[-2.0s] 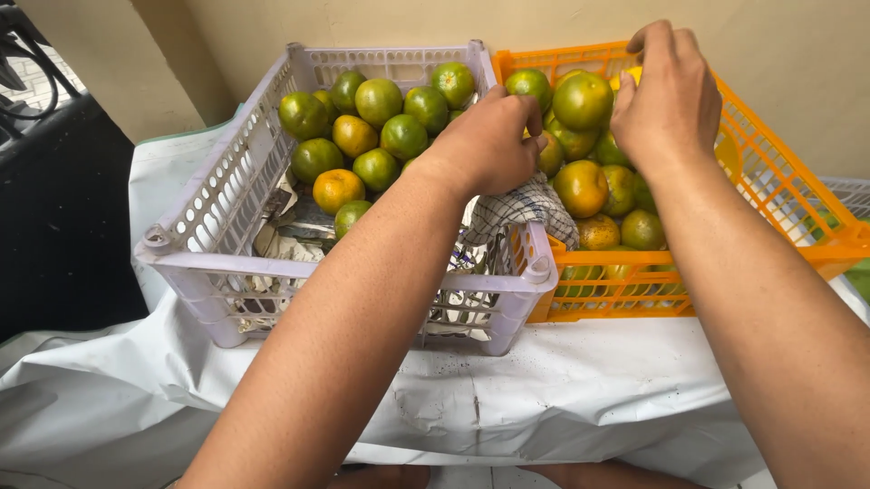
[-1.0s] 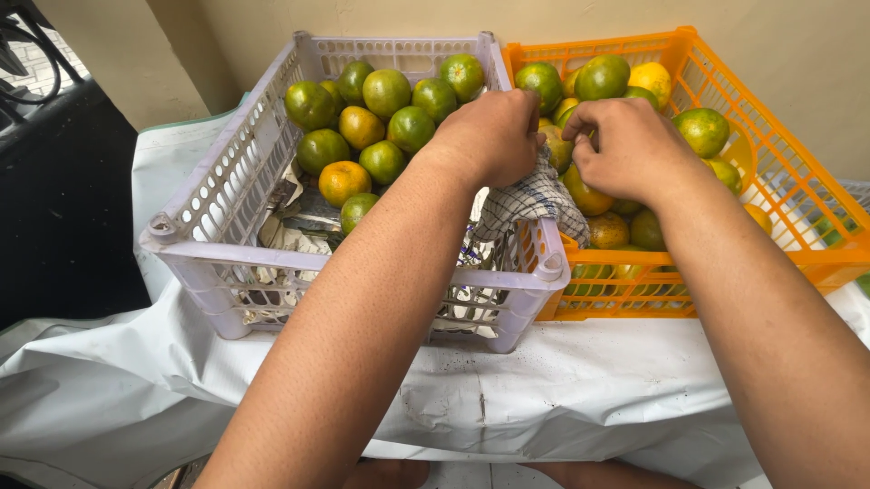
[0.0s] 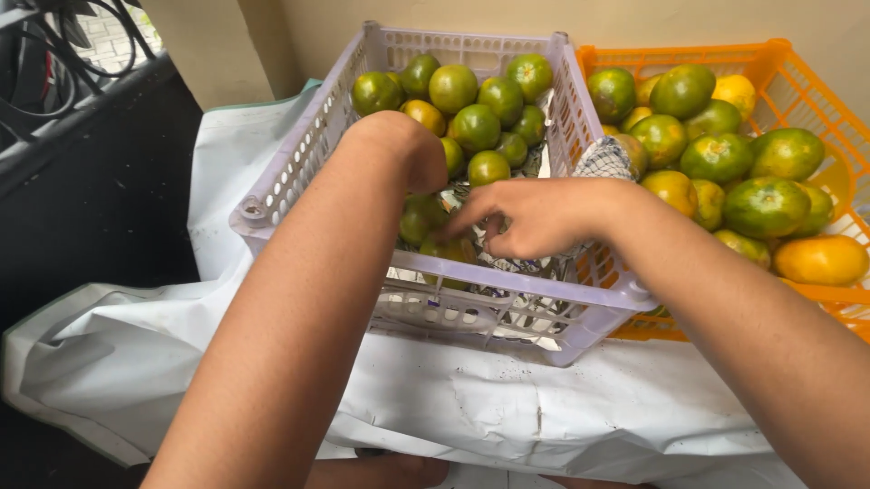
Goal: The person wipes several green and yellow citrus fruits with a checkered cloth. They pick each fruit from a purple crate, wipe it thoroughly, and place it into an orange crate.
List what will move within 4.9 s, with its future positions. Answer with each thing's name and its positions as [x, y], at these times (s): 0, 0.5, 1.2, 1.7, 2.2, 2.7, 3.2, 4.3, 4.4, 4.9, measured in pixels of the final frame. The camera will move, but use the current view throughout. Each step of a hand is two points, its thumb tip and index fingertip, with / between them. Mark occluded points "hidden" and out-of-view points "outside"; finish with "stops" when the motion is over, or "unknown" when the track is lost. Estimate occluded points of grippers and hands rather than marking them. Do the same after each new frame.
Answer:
checkered cloth: [602, 162] [602, 162] [602, 162] [602, 162] [609, 156] [615, 150] [654, 180] [657, 155] [648, 155] [613, 144]
green citrus fruit with orange patch: [421, 219] [420, 234] [438, 239] [458, 176] [463, 156] [521, 124] [629, 121] [621, 94] [621, 86] [616, 87]
green citrus fruit: [446, 254] [486, 240] [497, 239] [500, 247] stops
left hand: [405, 186]/[405, 175] [426, 228]/[406, 209] [459, 265]/[433, 233] [459, 225]/[431, 148] [467, 210]/[449, 140] [535, 167]/[506, 84] [634, 178]/[632, 92] [661, 127]/[593, 71] [661, 109]/[601, 67] [635, 78]/[597, 67]
right hand: [484, 243]/[441, 234] [492, 244]/[476, 216] [500, 265]/[497, 214] [507, 273]/[501, 225] [542, 249]/[555, 206] [633, 95]/[653, 125] [649, 87]/[637, 103] [791, 57]/[608, 90] [750, 69]/[625, 65] [608, 131]/[651, 75]

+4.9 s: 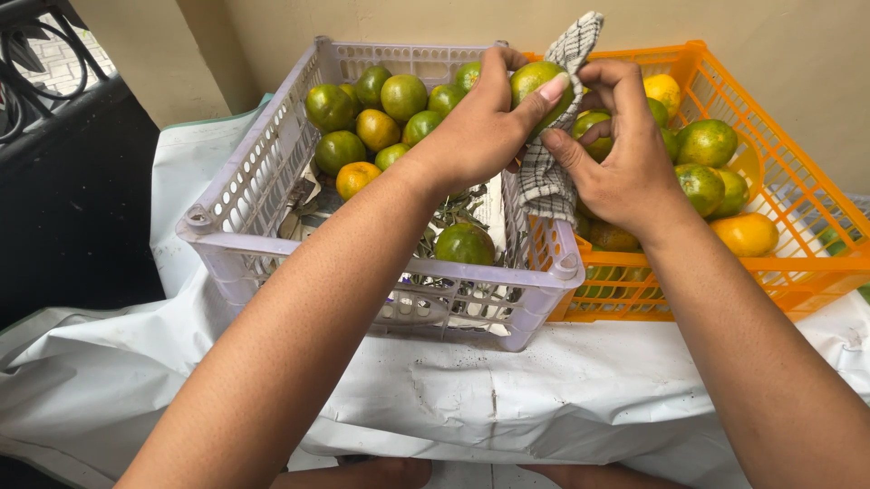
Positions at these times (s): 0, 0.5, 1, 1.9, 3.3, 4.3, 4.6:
checkered cloth: [553, 143] [560, 138] [562, 154] [580, 164] [573, 162] stops
green citrus fruit with orange patch: [541, 91] [541, 96] [546, 105] [558, 121] [572, 110] [566, 121] [576, 102]
left hand: [564, 82]/[535, 73] [556, 98]/[551, 81] [568, 101]/[551, 87] [573, 156]/[575, 104] [540, 132]/[563, 93] [538, 166]/[556, 91] [560, 69]/[549, 126]
right hand: [547, 131]/[580, 79] [556, 120]/[561, 54] [573, 102]/[559, 61] [608, 91]/[595, 75] [608, 93]/[593, 85] [608, 90]/[600, 129] [604, 92]/[597, 73]

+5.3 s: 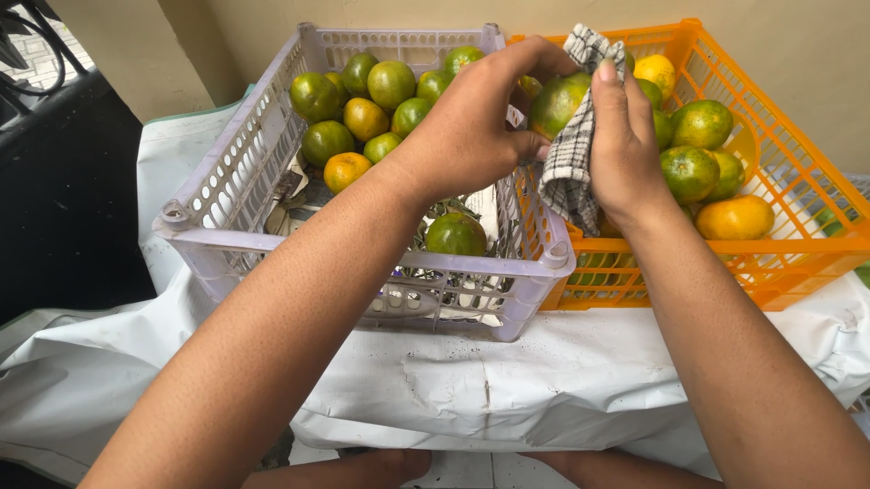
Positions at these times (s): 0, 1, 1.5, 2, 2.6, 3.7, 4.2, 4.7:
green citrus fruit with orange patch: [560, 106] [555, 106] [564, 82] [548, 108] [564, 81] [555, 85] [552, 112] [575, 75]
left hand: [534, 154]/[572, 77] [532, 154]/[572, 80] [570, 86]/[531, 101] [512, 146]/[577, 88] [568, 107]/[548, 66] [570, 98]/[564, 58] [521, 158]/[578, 82] [537, 85]/[537, 84]
right hand: [607, 66]/[564, 54] [600, 64]/[551, 62] [603, 71]/[582, 44] [598, 67]/[556, 59] [606, 73]/[633, 49] [590, 84]/[580, 36] [604, 65]/[551, 60] [618, 59]/[607, 63]

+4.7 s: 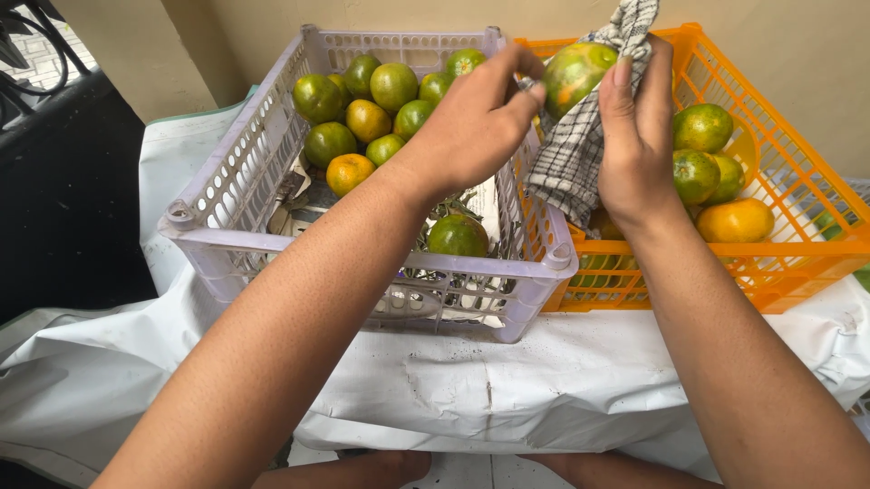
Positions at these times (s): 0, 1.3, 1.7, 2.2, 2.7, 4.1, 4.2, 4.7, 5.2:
checkered cloth: [571, 149] [561, 149] [574, 153] [553, 133] [581, 142] [563, 158] [561, 160] [553, 147] [561, 163]
green citrus fruit with orange patch: [579, 79] [559, 86] [556, 103] [532, 69] [557, 93] [548, 105] [552, 103] [549, 85] [577, 79]
left hand: [540, 89]/[541, 88] [564, 70]/[534, 112] [566, 138]/[569, 74] [545, 86]/[533, 51] [555, 122]/[564, 53] [543, 117]/[579, 84] [545, 104]/[567, 70] [555, 62]/[518, 93] [562, 85]/[546, 47]
right hand: [622, 63]/[610, 67] [593, 80]/[586, 48] [604, 100]/[569, 59] [570, 105]/[565, 51] [627, 65]/[575, 112] [598, 80]/[550, 65] [589, 80]/[555, 94] [587, 87]/[582, 31] [633, 68]/[572, 51]

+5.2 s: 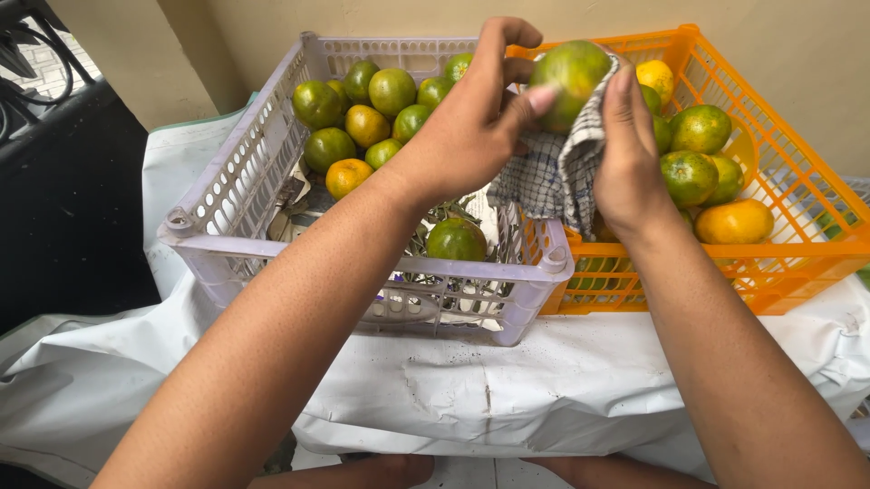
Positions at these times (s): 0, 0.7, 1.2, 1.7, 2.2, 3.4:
checkered cloth: [557, 166] [555, 160] [571, 145] [562, 149] [562, 152] [560, 165]
green citrus fruit with orange patch: [571, 83] [552, 92] [580, 81] [566, 85] [567, 89] [559, 102]
left hand: [556, 89]/[539, 51] [557, 107]/[558, 62] [568, 108]/[549, 62] [557, 115]/[557, 63] [533, 127]/[573, 50] [547, 143]/[576, 67]
right hand: [626, 70]/[567, 55] [598, 92]/[576, 37] [620, 80]/[601, 42] [592, 93]/[601, 46] [605, 77]/[581, 56] [620, 73]/[571, 71]

